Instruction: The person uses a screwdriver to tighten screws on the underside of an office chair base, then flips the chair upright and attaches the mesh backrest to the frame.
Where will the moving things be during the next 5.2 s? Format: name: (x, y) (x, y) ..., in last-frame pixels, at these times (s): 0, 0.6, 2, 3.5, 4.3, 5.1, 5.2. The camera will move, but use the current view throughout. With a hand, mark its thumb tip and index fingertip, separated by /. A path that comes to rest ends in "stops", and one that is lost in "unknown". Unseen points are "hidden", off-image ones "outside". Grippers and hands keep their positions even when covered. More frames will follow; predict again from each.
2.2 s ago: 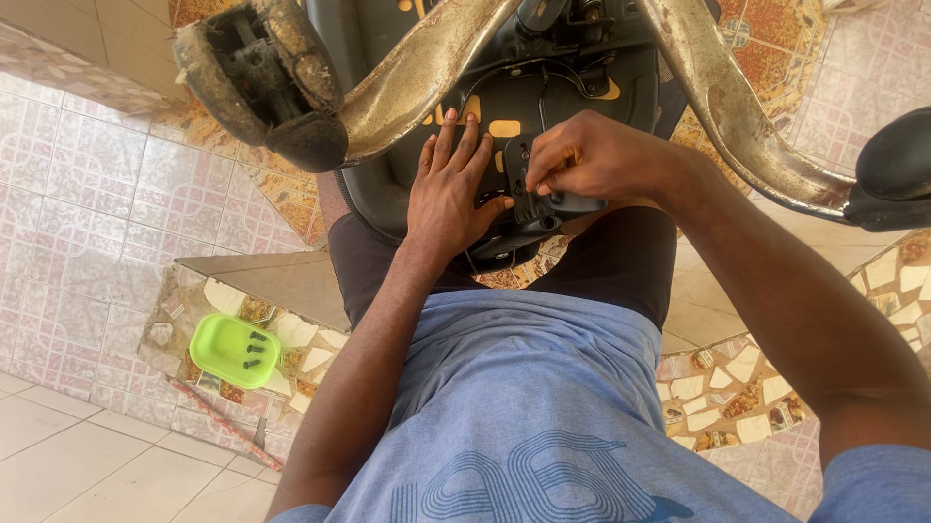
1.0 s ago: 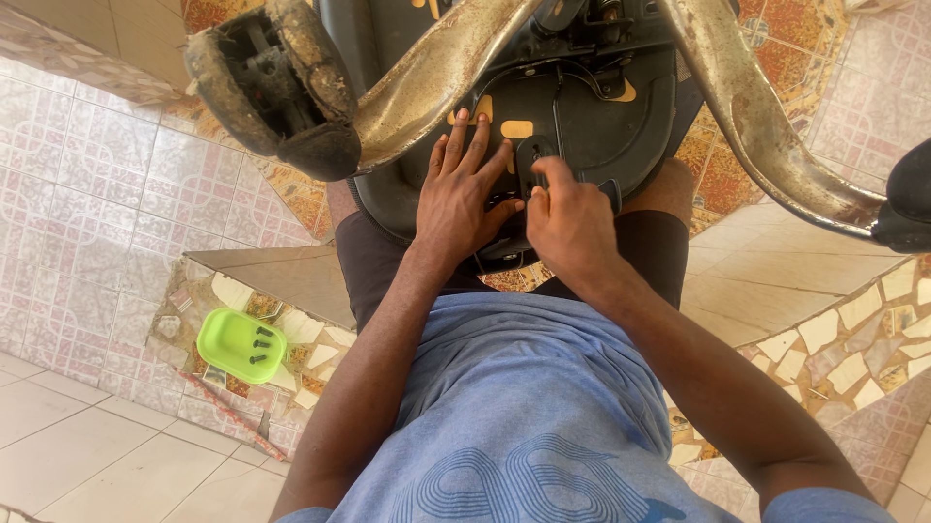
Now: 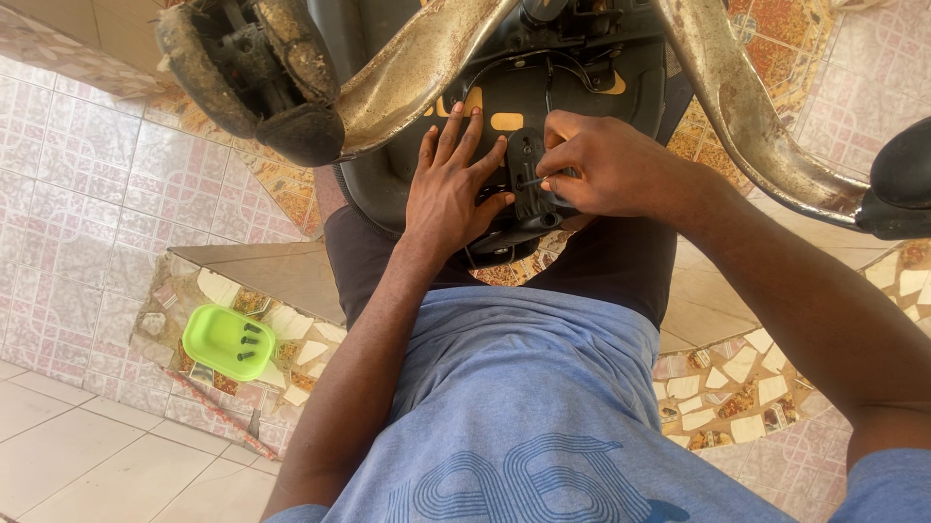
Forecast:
right hand: (549, 190)/(543, 178) (550, 182)/(544, 179) (528, 186)/(533, 181) (556, 206)/(539, 186) (532, 174)/(548, 193) (542, 193)/(552, 186) (544, 190)/(549, 181)

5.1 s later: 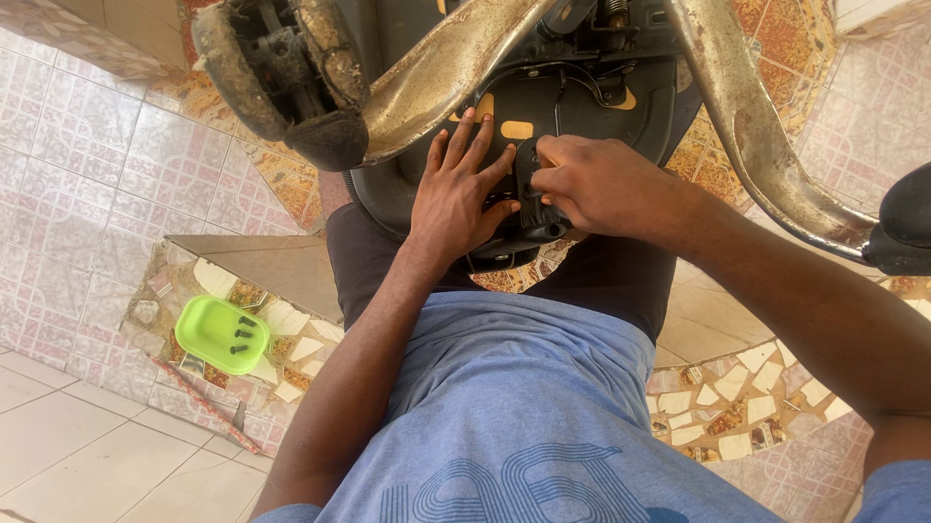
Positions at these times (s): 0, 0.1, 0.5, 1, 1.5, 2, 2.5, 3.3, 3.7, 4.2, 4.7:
right hand: (546, 201)/(556, 194) (548, 198)/(554, 190) (552, 210)/(540, 196) (544, 199)/(546, 189) (527, 186)/(544, 202) (533, 183)/(546, 212) (537, 196)/(552, 188) (564, 230)/(549, 195) (558, 218)/(547, 193) (525, 190)/(540, 203) (530, 182)/(552, 196)

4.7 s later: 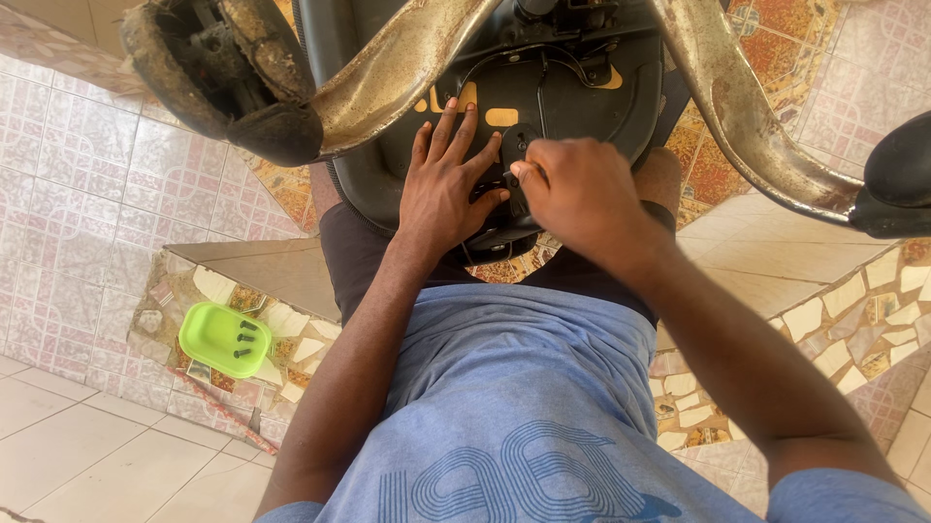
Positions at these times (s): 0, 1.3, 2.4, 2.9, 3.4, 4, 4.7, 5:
small metal hex key screwdriver: (514, 173) hidden hidden (517, 183) (539, 140) (532, 140) (538, 119) (536, 123)
right hand: (516, 168)/(539, 182) (547, 203)/(536, 186) (527, 186)/(535, 173) (515, 183)/(538, 191) (539, 146)/(550, 136) (550, 141)/(543, 130) (557, 142)/(541, 135) (557, 139)/(545, 135)

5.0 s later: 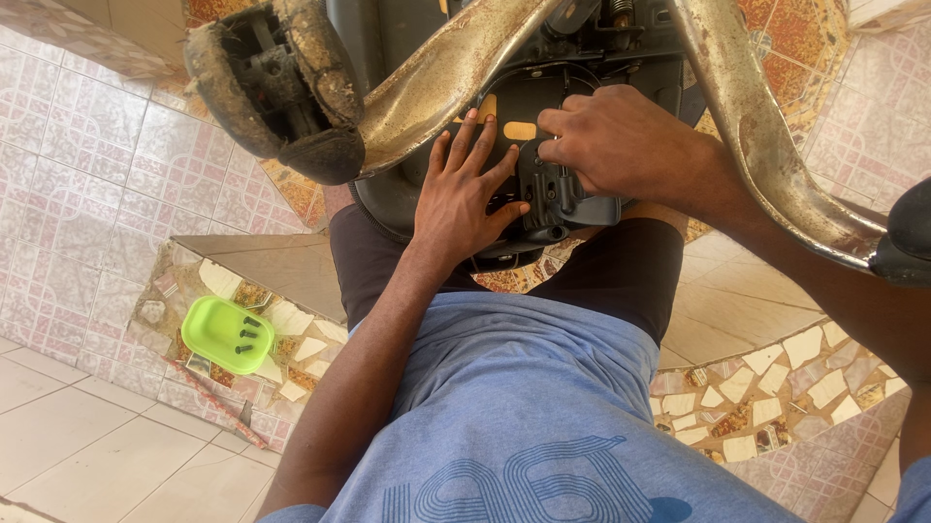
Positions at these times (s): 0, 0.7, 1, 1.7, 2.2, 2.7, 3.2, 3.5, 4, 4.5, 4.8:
small metal hex key screwdriver: (554, 139) (555, 139) (556, 138) (549, 153) hidden hidden hidden (552, 147) (553, 159) stops
right hand: (575, 157)/(562, 152) (554, 143)/(564, 148) (568, 129)/(583, 129) (560, 158)/(559, 149) (565, 151)/(556, 148) (575, 158)/(566, 149) (552, 172)/(555, 158) (540, 150)/(561, 152) (562, 164)/(572, 157) (560, 156)/(567, 152) (558, 156)/(572, 152)

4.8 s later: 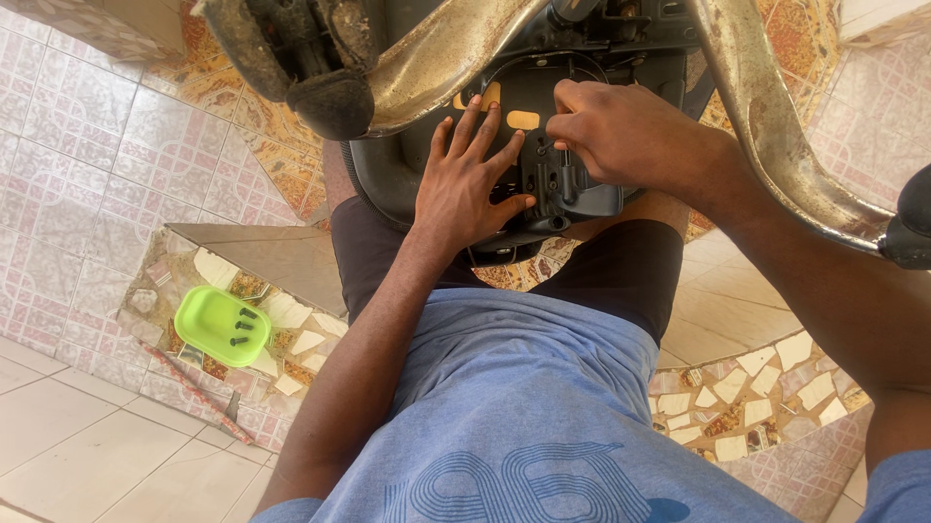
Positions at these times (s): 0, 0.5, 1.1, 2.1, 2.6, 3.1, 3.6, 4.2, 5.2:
small metal hex key screwdriver: (550, 145) hidden hidden hidden (531, 154) (525, 144) (529, 153) (528, 159) (531, 144)
left hand: (535, 206)/(520, 136) (533, 207)/(520, 136) (536, 206)/(520, 136) (532, 204)/(516, 134) (524, 183)/(520, 140) (511, 155)/(509, 156) (519, 169)/(515, 172) (517, 175)/(514, 181) (487, 143)/(523, 130)
right hand: (558, 145)/(572, 141) (568, 147)/(563, 135) (560, 151)/(560, 134) (542, 154)/(578, 145) (539, 157)/(545, 149) (582, 127)/(577, 112) (571, 141)/(568, 132) (557, 155)/(538, 143) (557, 156)/(545, 144)

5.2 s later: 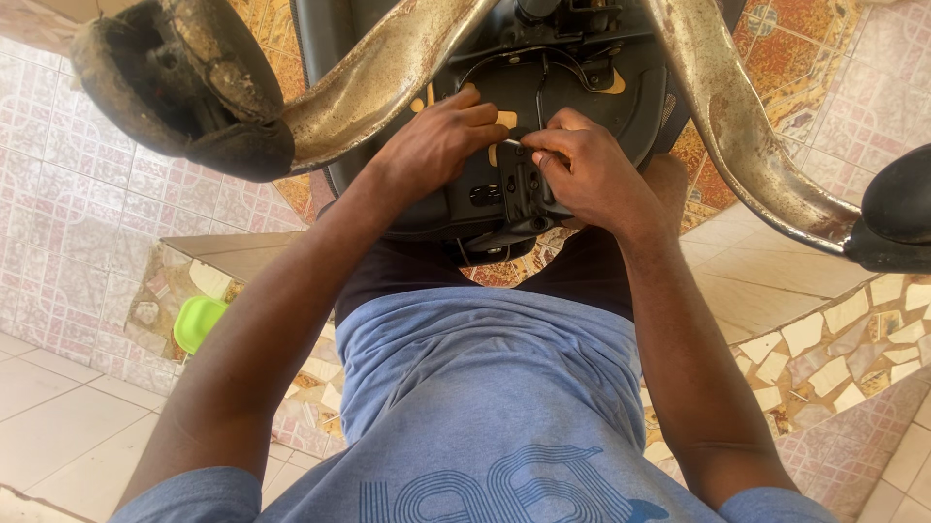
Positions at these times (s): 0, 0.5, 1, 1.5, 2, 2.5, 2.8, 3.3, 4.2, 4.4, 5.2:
small metal hex key screwdriver: (512, 142) (512, 135) (510, 149) (519, 160) (524, 165) (517, 157) (515, 151) (514, 134) (515, 131) (505, 133) (512, 161)
left hand: (468, 144)/(505, 128) (484, 148)/(494, 139) (498, 173)/(497, 169) (514, 184)/(509, 194) (502, 196)/(509, 171) (491, 188)/(503, 157) (471, 168)/(503, 144) (498, 127)/(493, 114) (502, 119)/(499, 123) (486, 135)/(476, 140) (507, 177)/(497, 181)

